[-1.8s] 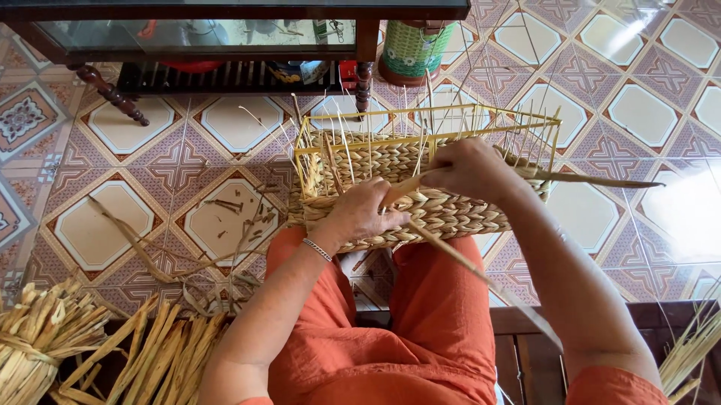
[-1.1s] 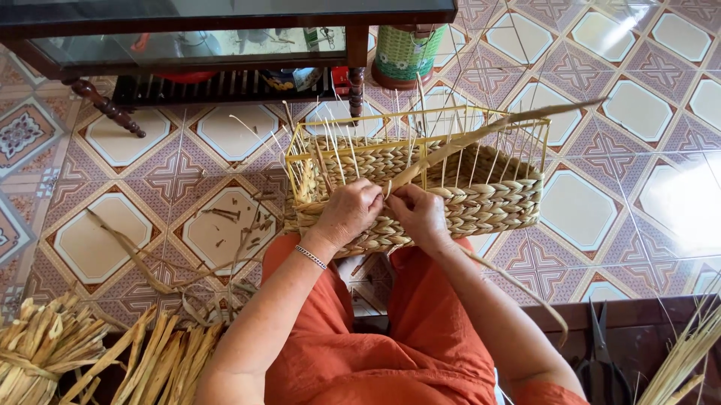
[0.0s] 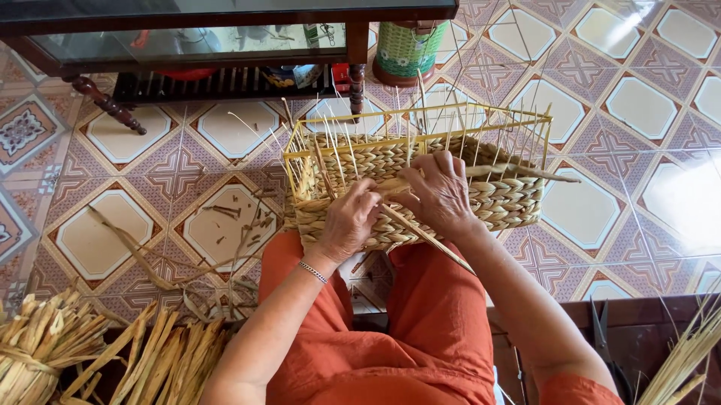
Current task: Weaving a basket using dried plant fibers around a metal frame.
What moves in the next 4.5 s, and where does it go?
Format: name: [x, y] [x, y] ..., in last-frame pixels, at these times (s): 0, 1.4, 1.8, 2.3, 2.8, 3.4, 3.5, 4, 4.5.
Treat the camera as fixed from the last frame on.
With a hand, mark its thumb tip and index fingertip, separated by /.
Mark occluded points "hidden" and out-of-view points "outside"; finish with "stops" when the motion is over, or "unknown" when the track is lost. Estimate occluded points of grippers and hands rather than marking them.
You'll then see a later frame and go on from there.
long dried fiber strand: [484, 171] [521, 229] [475, 215] [523, 215] [421, 216] [531, 201] [534, 195] [523, 153] [439, 160]
dried fiber strand: [434, 240] [539, 189] [563, 160] [524, 172] [484, 192] [543, 177] [545, 177] [515, 179] [517, 167]
left hand: [385, 205]/[377, 197] [387, 195]/[400, 188] [413, 212]/[397, 204] [388, 206]/[388, 202] [395, 179]/[389, 178] [403, 182]/[408, 183] [397, 190]/[407, 185] [408, 192]/[403, 182] [407, 185]/[401, 189]
right hand: [392, 195]/[403, 170] [428, 194]/[432, 192] [420, 175]/[427, 182] [398, 198]/[420, 186] [413, 196]/[430, 199] [450, 194]/[463, 200] [450, 182]/[460, 187] [416, 199]/[421, 197] [414, 197]/[413, 196]

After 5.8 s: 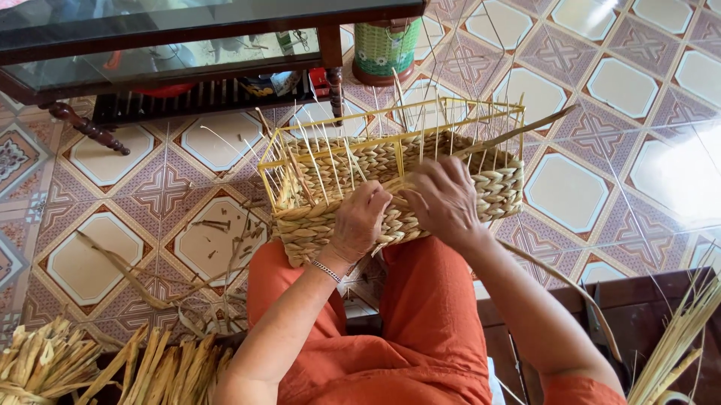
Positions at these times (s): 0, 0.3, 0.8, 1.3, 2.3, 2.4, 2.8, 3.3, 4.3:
long dried fiber strand: [530, 259] [419, 218] [457, 267] [507, 97] [394, 90] [385, 89] [320, 96] [336, 105] [339, 124]
dried fiber strand: [496, 141] [496, 170] [475, 214] [476, 214] [493, 213] [493, 211] [482, 219] [482, 219] [464, 224]
left hand: [388, 202]/[386, 197] [383, 208]/[379, 208] [387, 177]/[381, 179] [380, 181]/[371, 159] [401, 181]/[396, 188] [403, 180]/[395, 189] [397, 181]/[396, 181] [397, 167]/[393, 163] [388, 164]/[384, 156]
right hand: [404, 190]/[417, 182] [390, 190]/[411, 182] [408, 205]/[413, 194] [411, 182]/[415, 182] [405, 170]/[400, 149] [402, 167]/[396, 151] [412, 160]/[410, 159] [421, 165]/[419, 162] [416, 172]/[417, 174]

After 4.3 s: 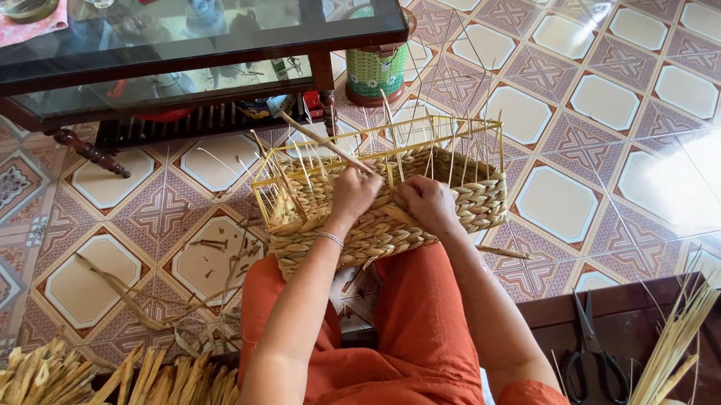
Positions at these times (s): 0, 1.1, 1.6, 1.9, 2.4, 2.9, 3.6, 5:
long dried fiber strand: [329, 144] [496, 230] [500, 226] [505, 230] [505, 228] [510, 209] [494, 214] [418, 214]
dried fiber strand: [451, 236] [433, 238] [433, 238] [433, 238] [433, 238] [433, 238] [461, 218] [483, 186]
left hand: [378, 180]/[374, 172] [373, 172]/[366, 175] [385, 179]/[386, 173] [383, 172]/[385, 166] [389, 167]/[389, 168] [381, 187]/[382, 195] [384, 183]/[381, 187] [394, 208]/[397, 200]
right hand: [404, 187]/[406, 189] [529, 220]/[506, 224] [517, 230]/[518, 229] [519, 228]/[518, 232] [517, 226]/[518, 227] [509, 207]/[501, 218] [424, 208]/[436, 204] [405, 193]/[431, 193]

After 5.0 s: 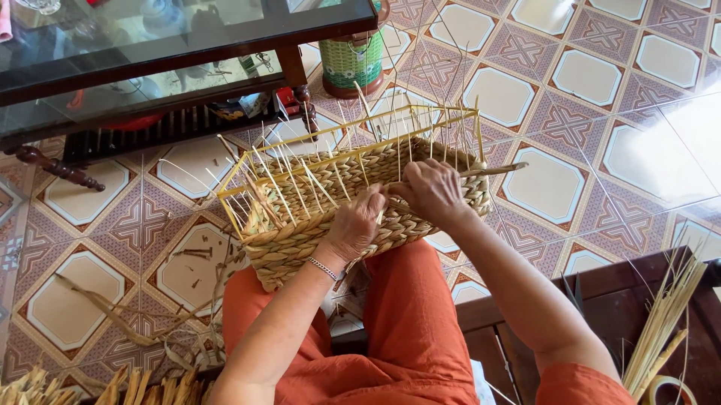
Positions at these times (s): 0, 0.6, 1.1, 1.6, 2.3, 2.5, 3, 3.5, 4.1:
long dried fiber strand: [403, 207] [434, 202] [528, 174] [501, 171] [470, 194] [501, 209] [459, 227] [450, 210] [474, 220]
dried fiber strand: [467, 173] [456, 185] [415, 193] [420, 192] [419, 198] [450, 191] [428, 181] [453, 178] [435, 183]
left hand: [379, 202]/[381, 194] [384, 178]/[379, 150] [391, 204]/[397, 187] [398, 185]/[394, 178] [393, 174]/[389, 155] [390, 175]/[395, 170] [422, 204]/[409, 196] [403, 184]/[407, 176] [379, 183]/[374, 167]
right hand: [389, 186]/[415, 184] [406, 215]/[417, 195] [422, 173]/[423, 173] [418, 181]/[429, 178] [421, 202]/[428, 186] [438, 197]/[442, 192] [437, 168]/[447, 175] [415, 179]/[438, 174] [448, 181]/[471, 183]

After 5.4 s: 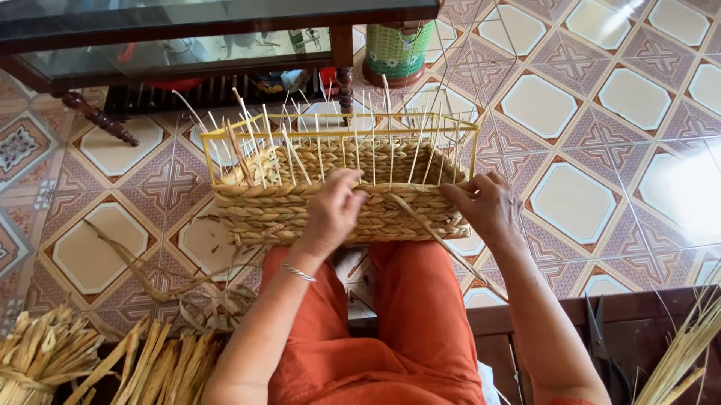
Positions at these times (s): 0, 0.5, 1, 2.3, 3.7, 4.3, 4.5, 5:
woven basket on yellow metal frame: [341, 182] [343, 180] [340, 181] [338, 180] [356, 188] [362, 187] [358, 188] [342, 181]
long dried fiber strand: [445, 245] [452, 252] [484, 242] [449, 215] [480, 217] [487, 218] [485, 218] [481, 198]
long flat dried fiber strand: hidden hidden hidden hidden [205, 343] [235, 387] [275, 368] [354, 295]
left hand: [361, 189]/[357, 173] [396, 177]/[393, 180] [402, 174]/[406, 162] [409, 174]/[404, 167] [200, 350]/[195, 340] [262, 322]/[250, 330] [314, 297]/[311, 283] [421, 222]/[416, 206]
right hand: [445, 190]/[467, 194] [452, 206]/[464, 211] [432, 210]/[439, 214] [434, 179]/[444, 184] [438, 212]/[452, 212] [440, 214]/[456, 214] [439, 213]/[454, 211] [446, 209]/[436, 202]

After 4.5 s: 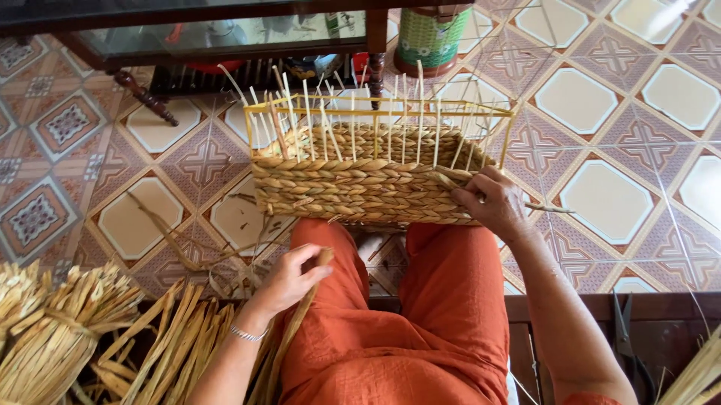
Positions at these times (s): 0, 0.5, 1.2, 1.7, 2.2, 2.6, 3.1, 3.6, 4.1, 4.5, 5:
woven basket on yellow metal frame: [377, 166] [362, 158] stops
long dried fiber strand: [501, 199] [498, 179] [526, 174] [513, 175] [530, 171] hidden hidden hidden hidden hidden hidden
long flat dried fiber strand: [291, 332] [369, 267] [589, 236] [551, 199] [543, 192] [471, 187] [472, 189] [466, 189] [506, 171] [547, 177] [554, 228]
left hand: [330, 269]/[327, 256] [438, 201]/[433, 185] [422, 166]/[422, 164] [425, 168]/[423, 165] [428, 152]/[432, 156] [448, 187]/[445, 171] [441, 167]/[445, 160] [442, 151]/[449, 130] [451, 161]/[456, 160] [445, 177]/[464, 163] [461, 165]/[460, 160]
right hand: [456, 193]/[471, 192] [463, 189]/[453, 182] [461, 165]/[467, 164] [429, 167]/[447, 166] [467, 182]/[471, 178] [478, 147]/[482, 154] [463, 164]/[480, 166] [471, 173]/[481, 171] [479, 193]/[491, 186] [495, 168]/[497, 173] [488, 160]/[492, 162]

